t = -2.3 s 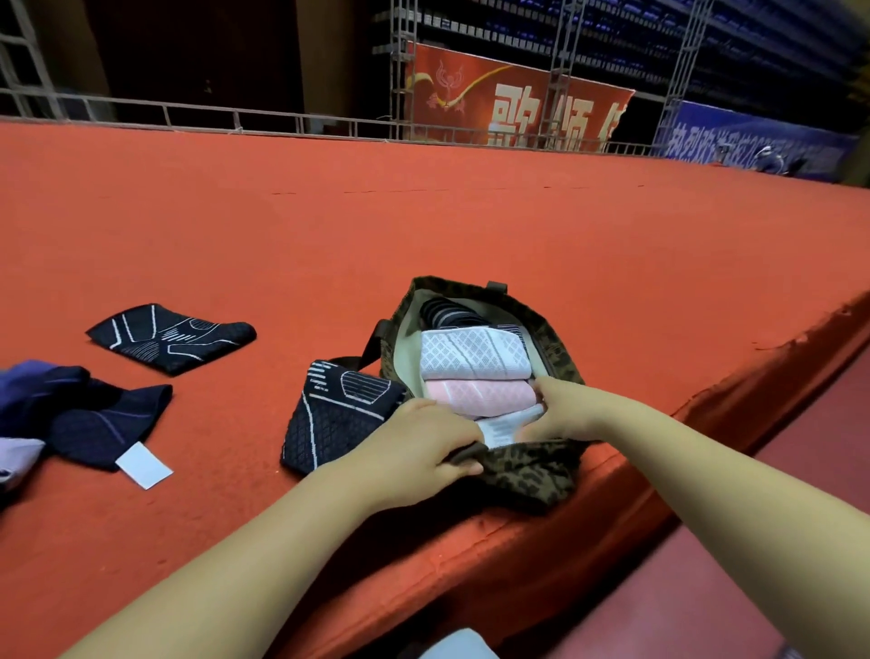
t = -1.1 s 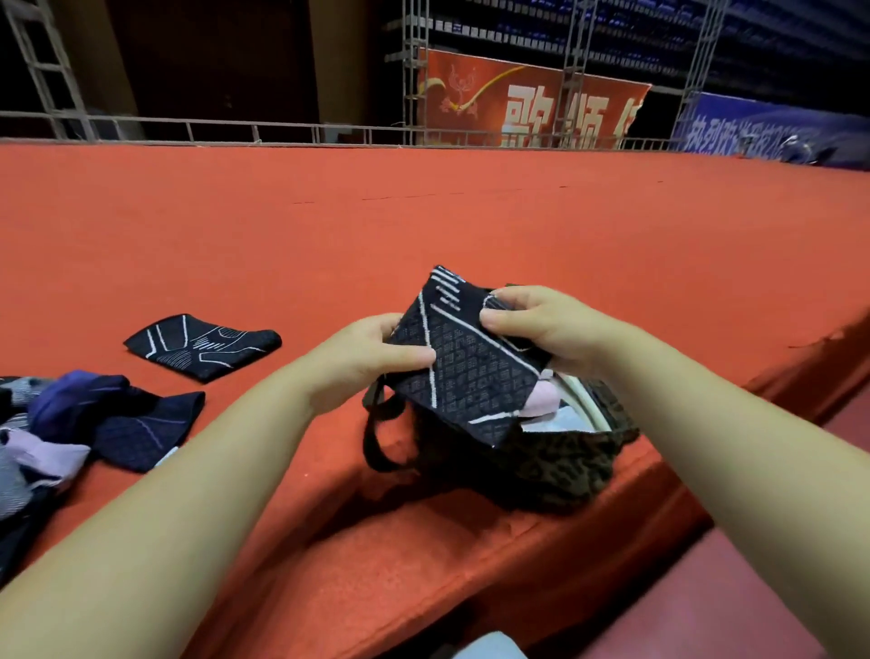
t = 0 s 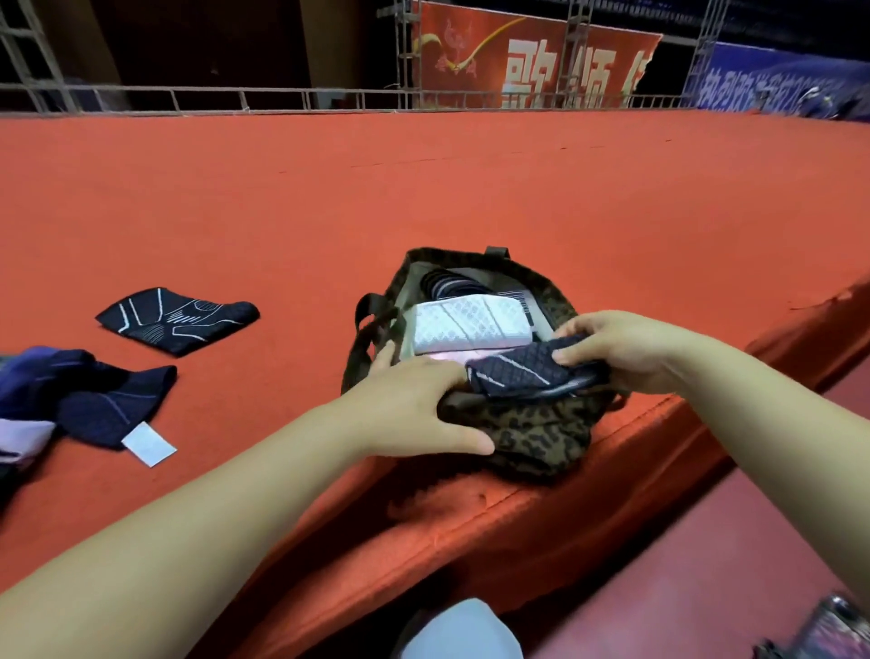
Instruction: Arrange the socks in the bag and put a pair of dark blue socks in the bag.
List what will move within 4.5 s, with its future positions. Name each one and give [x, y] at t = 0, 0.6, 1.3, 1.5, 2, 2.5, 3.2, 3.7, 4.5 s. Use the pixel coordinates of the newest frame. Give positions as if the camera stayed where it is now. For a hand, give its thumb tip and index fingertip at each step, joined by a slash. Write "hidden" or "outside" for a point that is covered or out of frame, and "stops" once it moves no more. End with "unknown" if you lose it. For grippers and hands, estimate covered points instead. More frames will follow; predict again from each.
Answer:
leopard-print tote bag: [483, 367] [481, 371] [489, 368] [490, 367] [490, 344] [497, 349] [485, 352] [496, 361] [496, 362]
black sock with white lines: [533, 371] [518, 383] [512, 412] [514, 402] [511, 366] [552, 398] [543, 387] [543, 398] [377, 387]
left hand: [493, 441]/[467, 395] [494, 466]/[453, 427] [480, 460]/[471, 442] [464, 469]/[471, 421] [476, 447]/[511, 354] [554, 446]/[556, 392] [555, 494]/[562, 406] [571, 502]/[557, 434] [400, 315]/[351, 317]
right hand: [552, 361]/[552, 355] [537, 388]/[530, 380] [516, 418]/[539, 406] [544, 318]/[580, 336] [557, 257]/[575, 281] [524, 319]/[552, 340] [542, 339]/[547, 334] [566, 430]/[623, 440] [585, 257]/[589, 291]

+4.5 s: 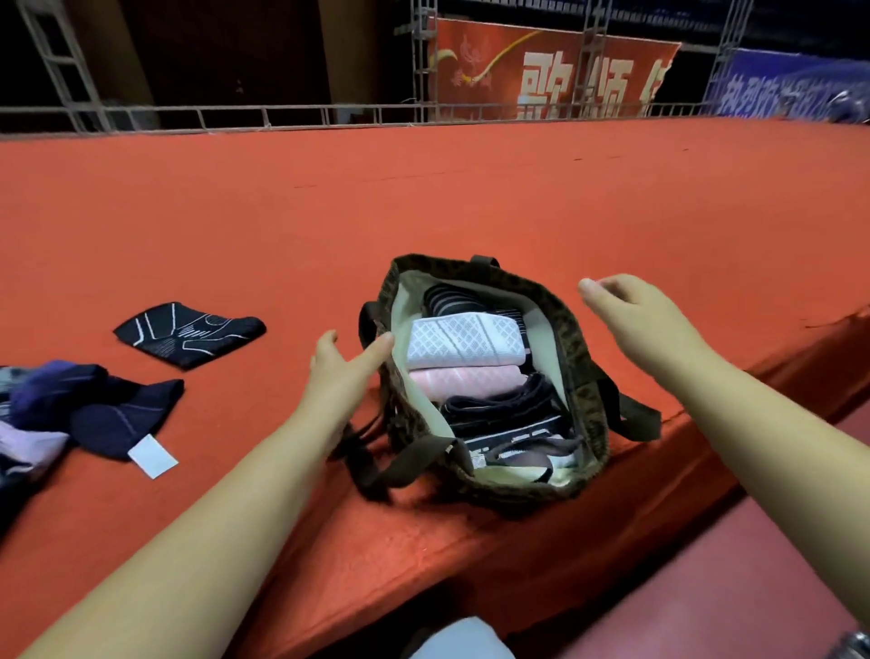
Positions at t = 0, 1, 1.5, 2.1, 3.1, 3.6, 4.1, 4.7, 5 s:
leopard-print tote bag: [487, 380] [361, 340] [349, 374] stops
dark blue sock with purple lines: [95, 405] [95, 405] [95, 405] [95, 405] [88, 432] [107, 452] [86, 455] [62, 471] [66, 484]
left hand: [393, 334]/[348, 334] [202, 208]/[225, 205] [266, 312]/[266, 324] [90, 431]/[105, 440] outside [45, 434]/[12, 464] outside outside outside
right hand: [574, 278]/[581, 311] [445, 208]/[420, 225] [354, 266]/[383, 281] [91, 384]/[121, 362] [77, 402]/[83, 392] [66, 409]/[66, 412] [108, 374]/[133, 392] outside/[60, 447] outside/[9, 462]

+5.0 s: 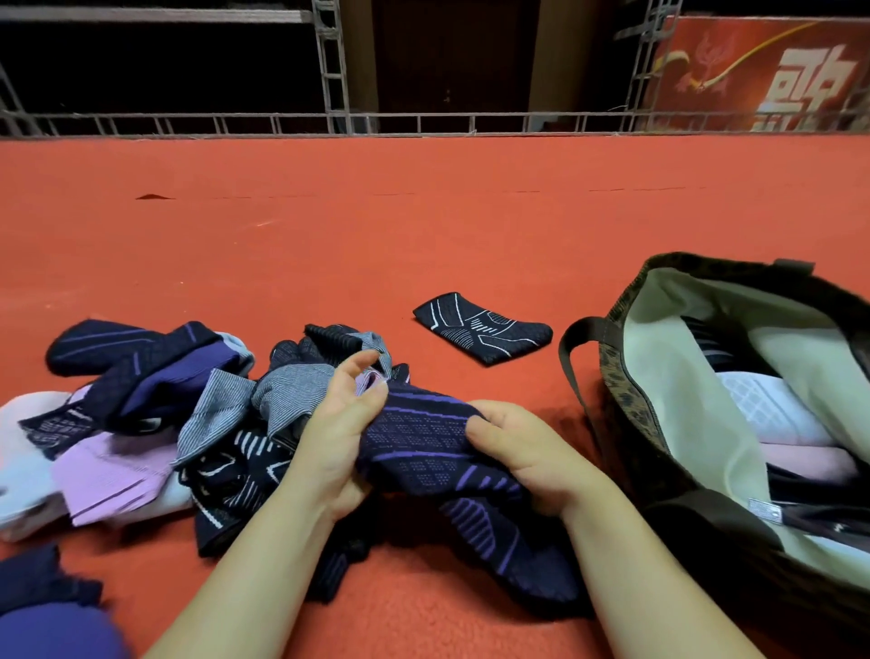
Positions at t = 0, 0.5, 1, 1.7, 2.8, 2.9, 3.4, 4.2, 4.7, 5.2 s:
dark blue sock with purple lines: [455, 469] [480, 470] [469, 465] [464, 454] [480, 605] [477, 586] [462, 576] [467, 621] [506, 632] [556, 588]
left hand: [398, 382]/[391, 355] [399, 382]/[381, 343] [461, 292]/[479, 189] [418, 241]/[435, 184] [440, 576]/[432, 601] [428, 543]/[428, 576] outside/[458, 562] outside/[428, 607] [475, 637]/[445, 605] [538, 559]/[511, 509]
right hand: [443, 430]/[427, 435] [495, 364]/[474, 384] [536, 301]/[510, 309] [494, 231]/[553, 217] [504, 569]/[499, 573] [492, 518]/[500, 528] [473, 488]/[482, 443] [508, 648]/[531, 658] [525, 608]/[545, 583] [592, 608]/[596, 572]

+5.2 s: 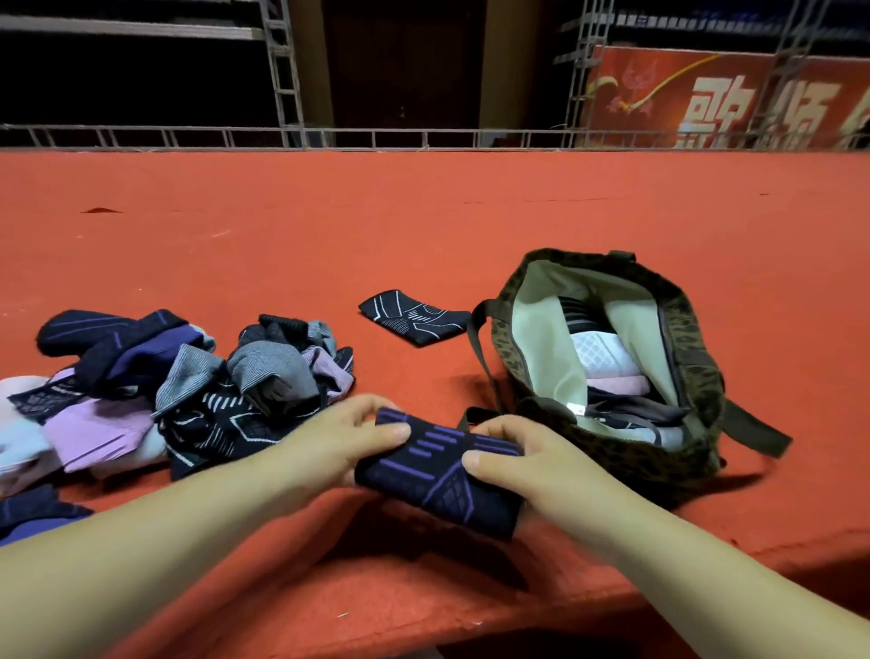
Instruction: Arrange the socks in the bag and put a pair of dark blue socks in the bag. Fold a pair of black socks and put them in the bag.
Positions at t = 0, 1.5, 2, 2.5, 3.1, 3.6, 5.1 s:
leopard-print tote bag: [609, 374] hidden [612, 379] [597, 391] stops
dark blue sock with purple lines: [442, 472] [625, 317] [618, 376] [624, 376] [613, 388] hidden [582, 376]
black sock with white lines: [412, 317] [412, 317] [412, 317] [412, 317] [412, 317] [412, 317] [407, 382]
right hand: [449, 461]/[459, 449] [649, 305]/[636, 306] [636, 365]/[640, 371] [635, 327]/[641, 343] [598, 330]/[603, 363] [442, 326]/[443, 329] [415, 383]/[430, 360]

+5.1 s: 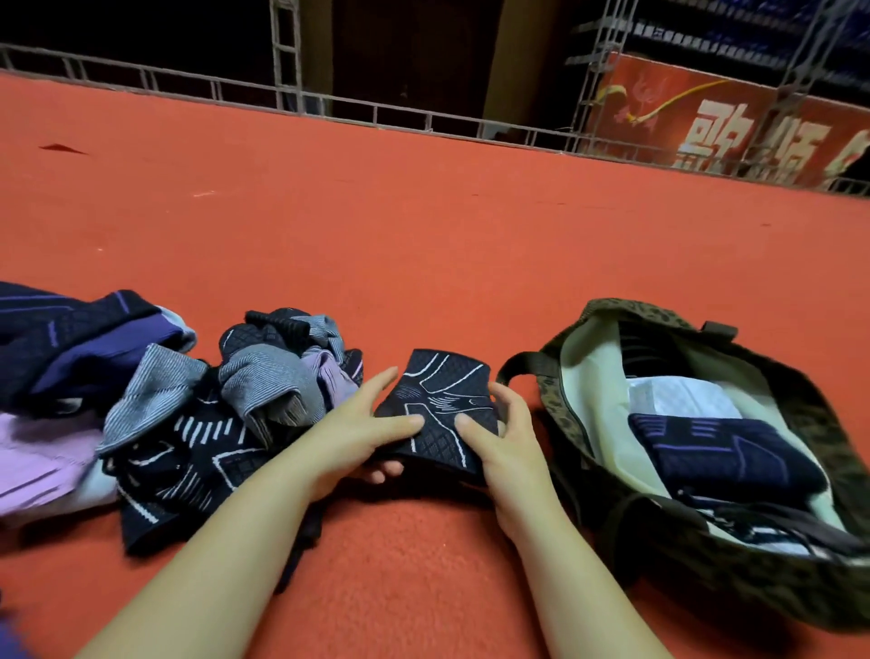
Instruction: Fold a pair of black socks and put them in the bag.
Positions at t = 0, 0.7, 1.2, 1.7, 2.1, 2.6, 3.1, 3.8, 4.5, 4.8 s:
black sock with white lines: [439, 412] [425, 408] [434, 446] [426, 435] [431, 443] [417, 433] [424, 442] [418, 481] [560, 382] [672, 390]
left hand: [421, 417]/[407, 365] [381, 376]/[380, 405] [417, 428]/[416, 426] [420, 421]/[412, 373] [431, 508]/[435, 426] [402, 473]/[405, 417] [399, 415]/[388, 420] [419, 514]/[384, 472] [521, 343]/[513, 311] [647, 373]/[654, 361]
right hand: [456, 419]/[474, 390] [451, 433]/[461, 430] [472, 402]/[465, 419] [443, 379]/[452, 387] [446, 403]/[453, 413] [446, 451]/[430, 426] [453, 421]/[460, 427] [428, 491]/[462, 475] [604, 390]/[657, 338] [713, 382]/[704, 372]

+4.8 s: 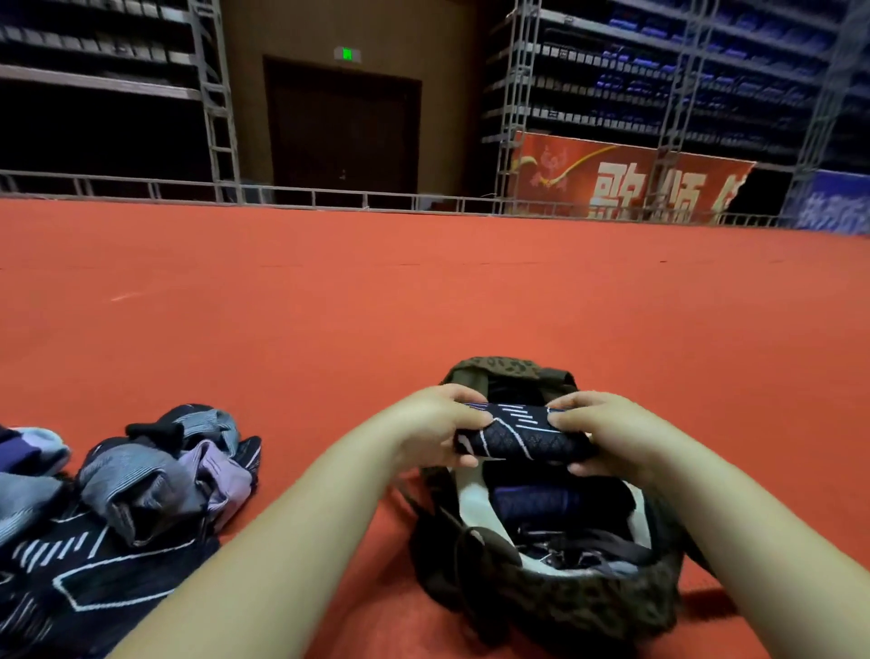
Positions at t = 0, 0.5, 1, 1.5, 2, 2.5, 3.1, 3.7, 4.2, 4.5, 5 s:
black sock with white lines: [519, 432] [520, 400] [529, 406] stops
black sock with grey striped lining: [139, 490] [139, 490] [139, 490] [139, 490] [139, 490] [174, 471] [223, 569] [272, 499] [291, 521] [267, 529] [274, 541]
left hand: [490, 421]/[496, 409] [491, 388]/[481, 385] [500, 401]/[491, 386] [291, 447]/[298, 429] [83, 480]/[112, 481] [183, 481]/[147, 442] [173, 497]/[194, 556] [225, 498]/[178, 526] [247, 512]/[225, 538] [163, 513]/[173, 513] [127, 505]/[174, 489]
right hand: [544, 421]/[538, 413] [538, 381]/[543, 374] [553, 374]/[554, 385] [366, 432]/[368, 432] [174, 453]/[166, 473] [198, 429]/[166, 451] [247, 457]/[235, 464] [292, 470]/[272, 472] [240, 461]/[325, 401] [295, 480]/[304, 499] [350, 483]/[348, 508]

